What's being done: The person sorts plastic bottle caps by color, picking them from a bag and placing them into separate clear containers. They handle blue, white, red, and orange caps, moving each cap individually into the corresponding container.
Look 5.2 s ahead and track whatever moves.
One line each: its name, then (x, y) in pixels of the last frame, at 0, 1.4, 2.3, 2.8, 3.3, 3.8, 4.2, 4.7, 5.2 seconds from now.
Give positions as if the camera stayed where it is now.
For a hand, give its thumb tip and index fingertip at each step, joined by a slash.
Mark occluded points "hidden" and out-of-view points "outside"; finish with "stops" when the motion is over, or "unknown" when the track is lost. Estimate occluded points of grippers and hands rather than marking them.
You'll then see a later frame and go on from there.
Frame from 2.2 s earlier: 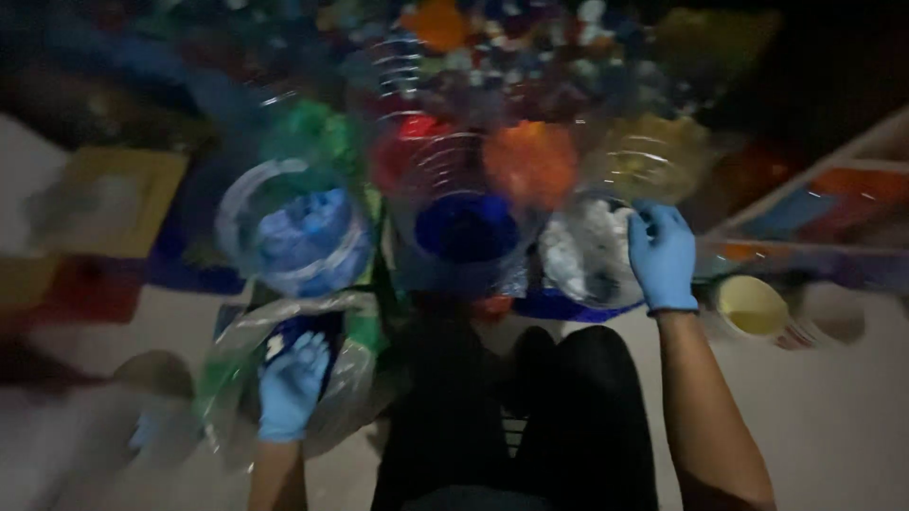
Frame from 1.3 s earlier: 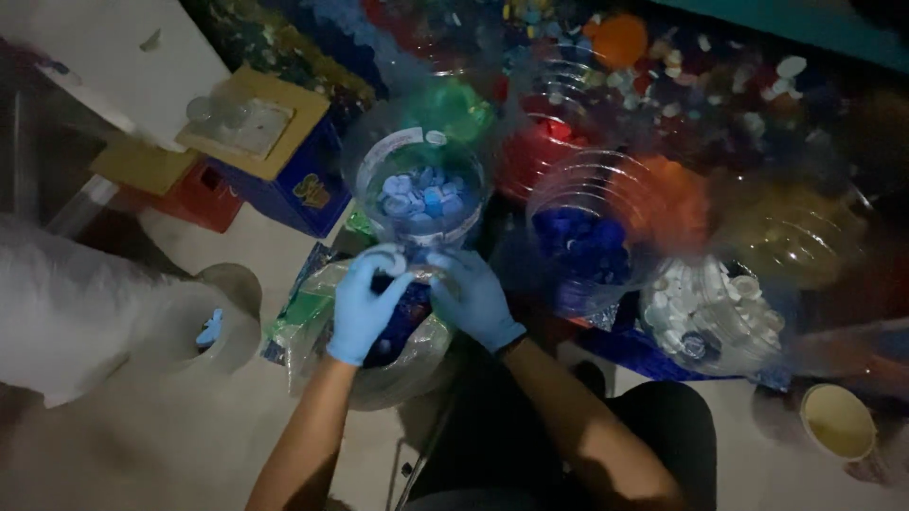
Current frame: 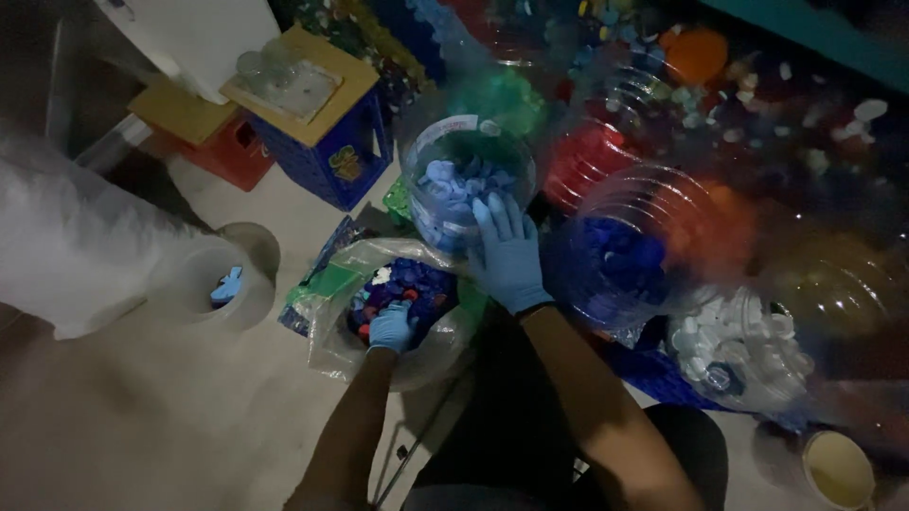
left hand: (419, 319)/(411, 301) (629, 257)/(627, 219) (488, 250)/(494, 236) (408, 327)/(403, 319) (413, 301)/(413, 307) (440, 182)/(427, 183) (418, 190)/(415, 183) (399, 311)/(396, 304) (391, 311)/(399, 304)
right hand: (470, 245)/(474, 199) (623, 248)/(630, 226) (657, 235)/(650, 224) (622, 255)/(619, 243) (617, 257)/(617, 245) (607, 260)/(615, 248) (600, 265)/(614, 253) (578, 287)/(579, 268) (519, 319)/(518, 300)

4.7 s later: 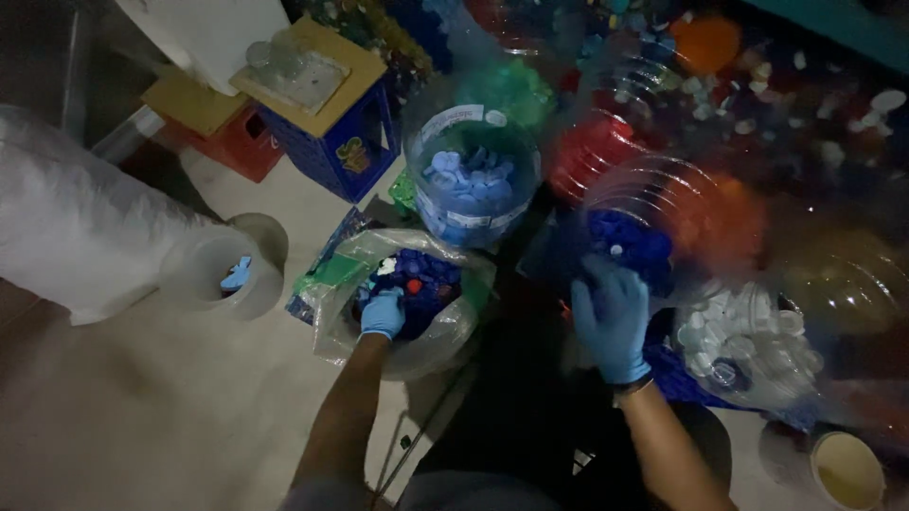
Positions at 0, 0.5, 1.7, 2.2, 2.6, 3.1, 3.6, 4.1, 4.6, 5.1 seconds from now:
light blue bottle cap: hidden hidden hidden (408, 303) (414, 293) (462, 230) hidden hidden hidden hidden
left hand: (404, 303)/(402, 297) (396, 304)/(404, 297) (400, 305)/(395, 304) (419, 312)/(410, 308) (430, 307)/(423, 297) (395, 306)/(383, 295) (414, 331)/(405, 322) (373, 298)/(367, 284) (382, 309)/(368, 286) (382, 305)/(381, 292)
right hand: (581, 281)/(583, 261) (522, 312)/(521, 293) (439, 330)/(439, 314) (417, 312)/(414, 286) (411, 294)/(406, 274) (446, 225)/(455, 199) (464, 169)/(484, 144) (446, 242)/(444, 218) (441, 317)/(434, 297) (443, 317)/(439, 297)

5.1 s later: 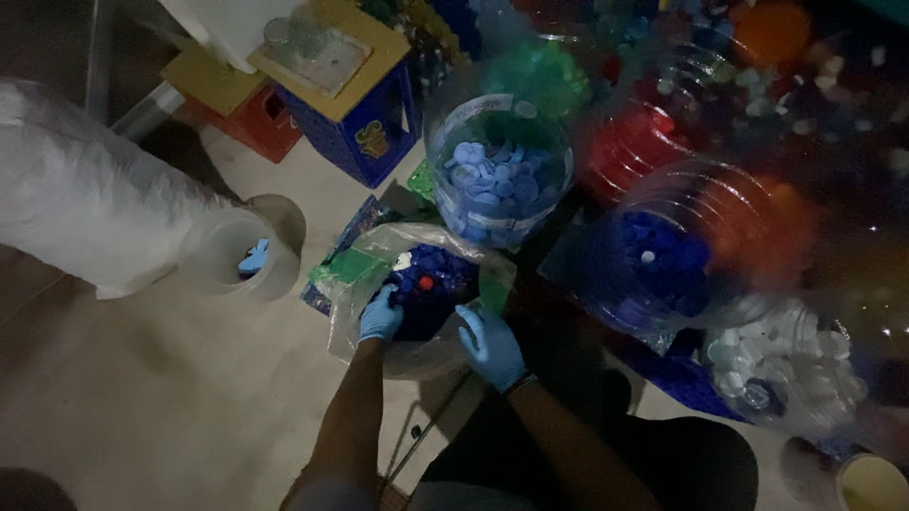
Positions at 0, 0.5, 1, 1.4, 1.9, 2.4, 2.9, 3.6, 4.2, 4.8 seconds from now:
handful of mixed bottle caps: hidden hidden hidden hidden hidden hidden hidden hidden (403, 284) (417, 297)
left hand: (397, 302)/(396, 287) (434, 302)/(426, 277) (410, 287)/(418, 279) (400, 289)/(401, 288) (413, 291)/(413, 281) (392, 279)/(391, 275) (426, 304)/(420, 272) (419, 283)/(413, 267) (400, 279)/(397, 278) (413, 274)/(413, 275)
right hand: (459, 325)/(455, 304) (460, 324)/(457, 304) (460, 324)/(460, 303) (461, 324)/(459, 305) (461, 321)/(459, 302) (458, 324)/(464, 299) (451, 324)/(460, 301) (458, 323)/(455, 302) (417, 287)/(417, 264) (420, 286)/(411, 266)

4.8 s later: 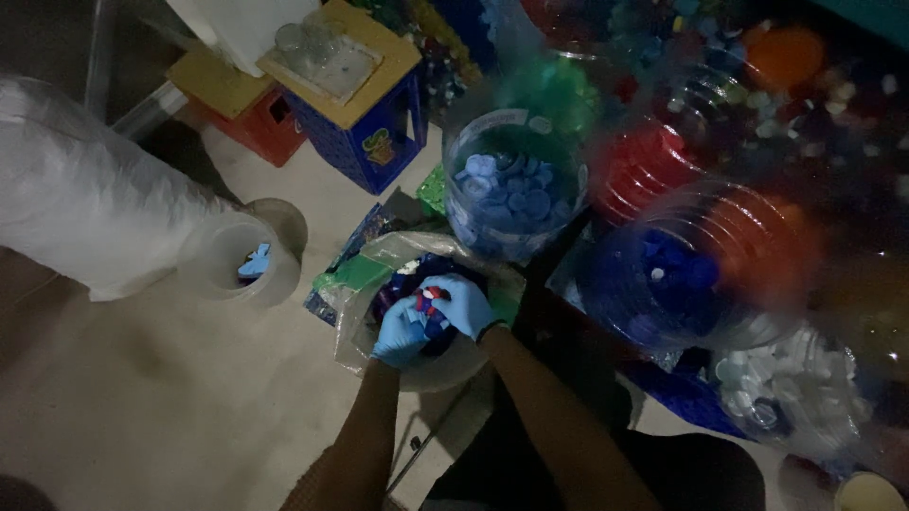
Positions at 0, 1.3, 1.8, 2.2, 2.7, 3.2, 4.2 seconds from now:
handful of mixed bottle caps: (428, 311) (434, 309) (437, 292) (442, 289) (443, 285) (443, 290) (446, 293)
red bottle cap: (425, 302) (451, 288) hidden hidden hidden hidden hidden
left hand: (426, 288)/(425, 290) (427, 280)/(431, 288) (453, 290)/(450, 283) (452, 288)/(459, 274) (428, 280)/(440, 266) (433, 279)/(434, 282) (430, 288)/(438, 289)
right hand: (430, 299)/(422, 279) (446, 296)/(446, 265) (653, 198)/(692, 166) (722, 137)/(776, 95) (588, 220)/(602, 193) (450, 307)/(452, 272) (487, 286)/(481, 283)

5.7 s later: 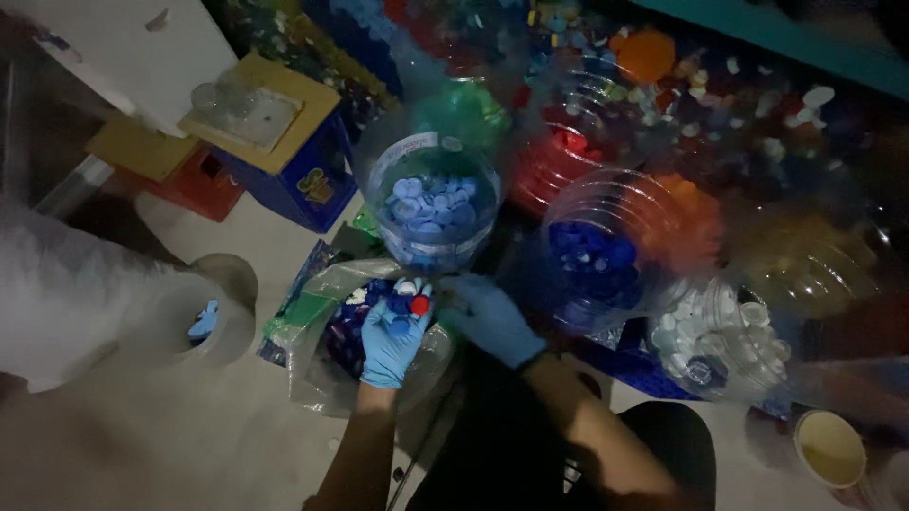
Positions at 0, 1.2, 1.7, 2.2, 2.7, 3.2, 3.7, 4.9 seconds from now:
handful of mixed bottle caps: (403, 308) (395, 305) (404, 304) (406, 307) (396, 307) (398, 310) (418, 309) (545, 316)
red bottle cap: (420, 305) (572, 150) hidden hidden hidden hidden hidden hidden
orange bottle cap: hidden (410, 310) (419, 308) (422, 312) (528, 256) (766, 158) hidden hidden
white bottle cap: (406, 288) (396, 290) (406, 288) (406, 292) (399, 294) (402, 299) (422, 297) (574, 308)
left hand: (387, 296)/(400, 281) (376, 301)/(392, 286) (389, 295)/(401, 285) (394, 290)/(393, 299) (381, 309)/(400, 289) (383, 308)/(400, 290) (403, 303)/(419, 292) (547, 297)/(559, 309)
right hand: (439, 305)/(435, 281) (573, 159)/(575, 142) (551, 173)/(557, 153) (417, 318)/(419, 299) (527, 268)/(533, 247) (760, 156)/(768, 164) (734, 185)/(742, 170) (585, 326)/(582, 303)

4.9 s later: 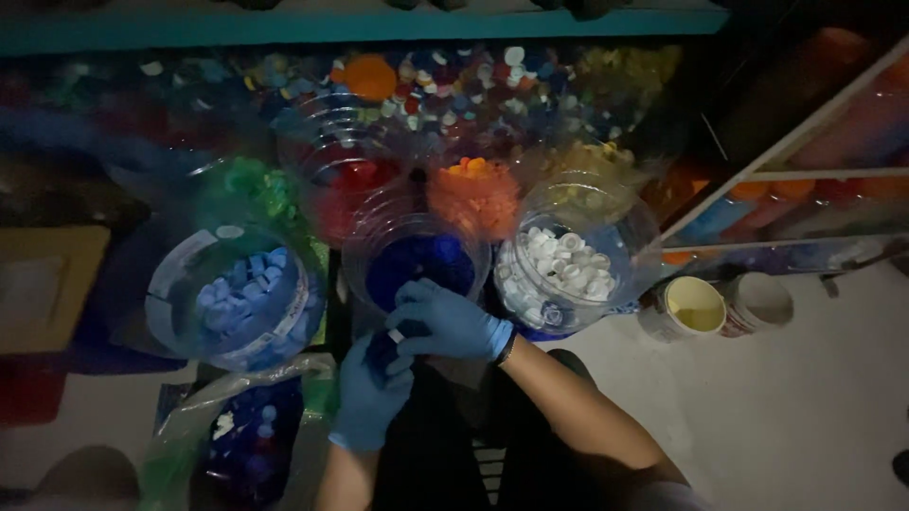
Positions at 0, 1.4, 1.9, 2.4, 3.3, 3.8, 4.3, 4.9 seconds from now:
handful of mixed bottle caps: (384, 352) (344, 384) (324, 396) (348, 383) (336, 383) (348, 372) (342, 370) hidden
dark blue bottle cap: hidden hidden hidden hidden hidden (354, 365) (356, 356) (413, 281)
left hand: (377, 333)/(391, 338) (356, 364)/(343, 375) (307, 379)/(323, 376) (341, 379)/(345, 371) (320, 371)/(345, 356) (330, 348)/(352, 353) (313, 363)/(338, 341) (329, 369)/(335, 351)
right hand: (396, 352)/(389, 331) (346, 400)/(331, 370) (318, 410)/(303, 381) (324, 399)/(309, 376) (426, 263)/(430, 236) (341, 379)/(334, 347) (358, 357)/(352, 343) (416, 290)/(407, 270)

